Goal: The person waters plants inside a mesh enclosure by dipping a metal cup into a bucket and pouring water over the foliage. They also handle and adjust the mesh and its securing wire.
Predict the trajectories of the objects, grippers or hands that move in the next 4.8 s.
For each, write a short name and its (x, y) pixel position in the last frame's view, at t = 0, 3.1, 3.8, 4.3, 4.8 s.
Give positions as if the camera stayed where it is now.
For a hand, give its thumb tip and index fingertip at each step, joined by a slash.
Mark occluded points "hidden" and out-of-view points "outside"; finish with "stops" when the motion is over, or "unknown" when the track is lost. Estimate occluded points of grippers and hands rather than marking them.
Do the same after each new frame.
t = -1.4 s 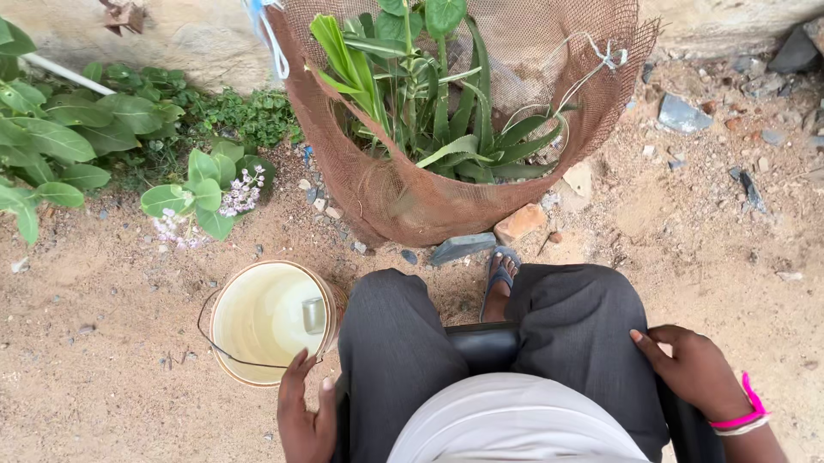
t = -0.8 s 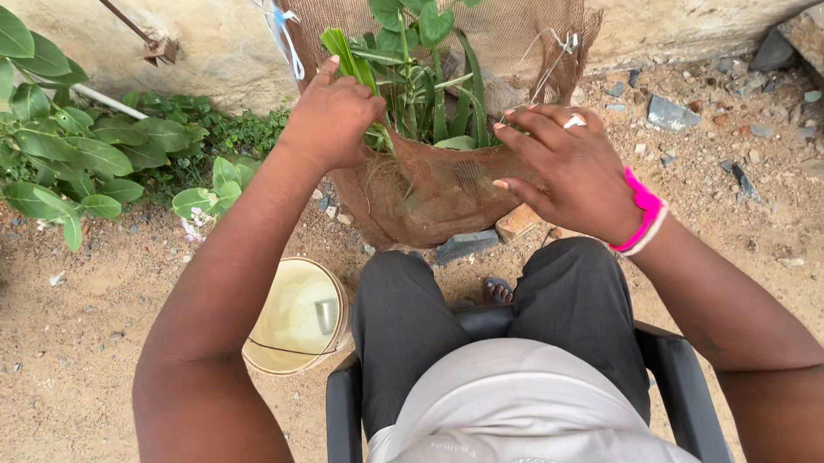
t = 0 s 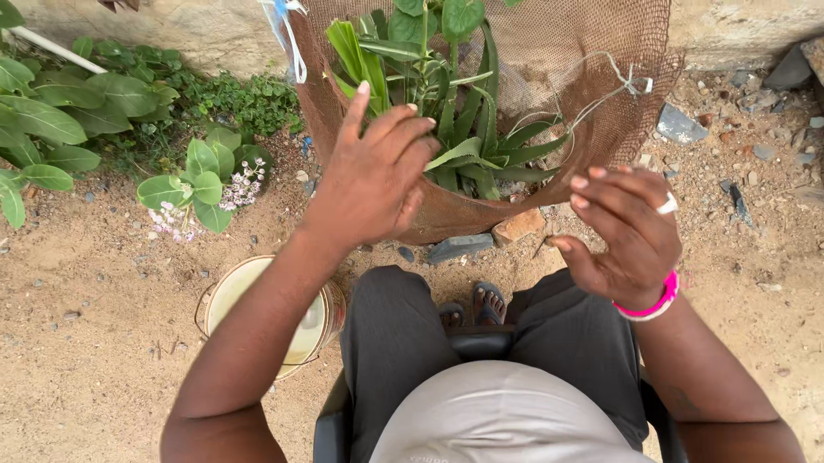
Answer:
steel cup: hidden (335, 307) (233, 138) outside outside
left hand: (415, 181)/(427, 143) (341, 312)/(332, 311) (259, 163)/(239, 160) outside outside
right hand: (548, 238)/(569, 203) (525, 105)/(542, 99) outside outside (510, 8)/outside

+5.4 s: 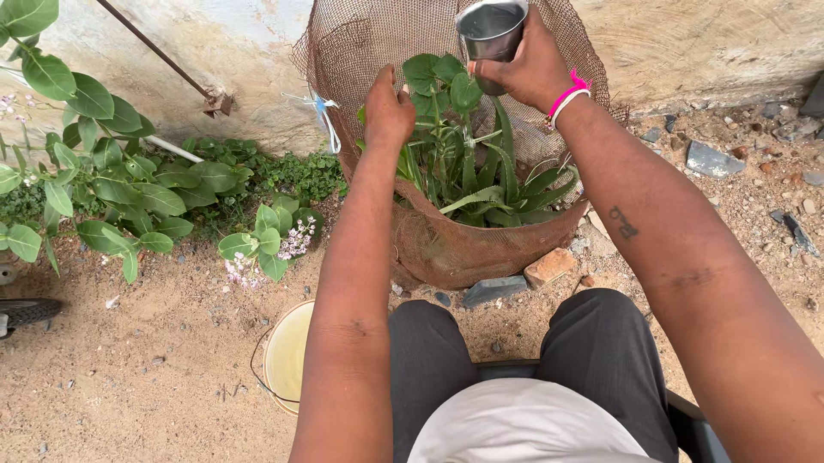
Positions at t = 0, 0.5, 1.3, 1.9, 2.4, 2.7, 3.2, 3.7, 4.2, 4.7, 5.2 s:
steel cup: (492, 41) (491, 44) (489, 46) (487, 51) (485, 58) (483, 49) (484, 62) (485, 57) (481, 64) (474, 70) (472, 72)
left hand: (404, 94)/(390, 62) (427, 129)/(427, 109) (429, 143)/(432, 128) (423, 151)/(430, 131) (422, 157)/(428, 140) (422, 151)/(429, 132) (431, 125)/(430, 107) (423, 113)/(418, 96) (439, 115)/(444, 97) (399, 85)/(432, 103) (385, 76)/(427, 105)
right hand: (470, 73)/(501, 13) (470, 75)/(507, 21) (468, 79)/(504, 26) (467, 82)/(506, 29) (463, 90)/(500, 38) (462, 85)/(499, 31) (465, 101)/(503, 52) (466, 92)/(509, 46) (467, 101)/(500, 42) (466, 109)/(492, 37) (466, 111)/(493, 40)

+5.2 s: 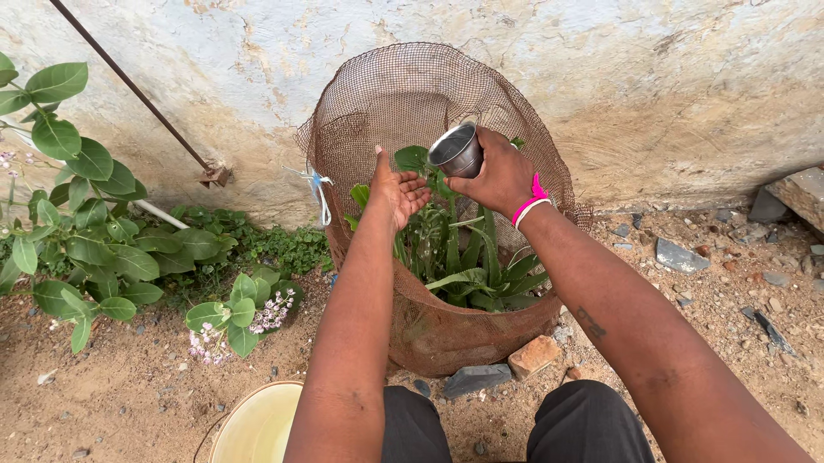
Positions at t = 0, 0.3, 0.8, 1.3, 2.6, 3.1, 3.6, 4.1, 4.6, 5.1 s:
left hand: (376, 148)/(413, 176) (377, 146)/(413, 175) (378, 144)/(414, 171) (376, 143)/(413, 169) (377, 142)/(417, 169) (379, 142)/(417, 170) (380, 142)/(418, 170) (375, 141)/(411, 165) (429, 177)/(424, 159) (419, 205)/(430, 161)

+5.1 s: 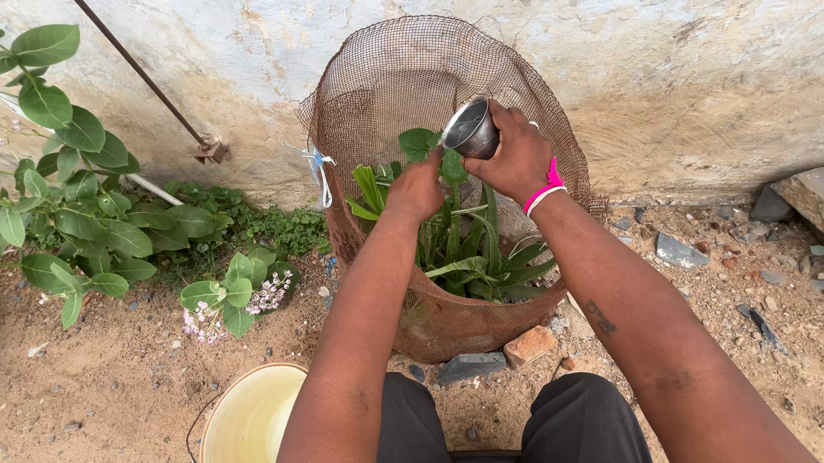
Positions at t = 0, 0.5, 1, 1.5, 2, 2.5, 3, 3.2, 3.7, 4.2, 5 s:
left hand: (426, 190)/(438, 144) (429, 197)/(446, 145) (423, 195)/(439, 147) (426, 196)/(441, 150) (426, 200)/(441, 160) stops

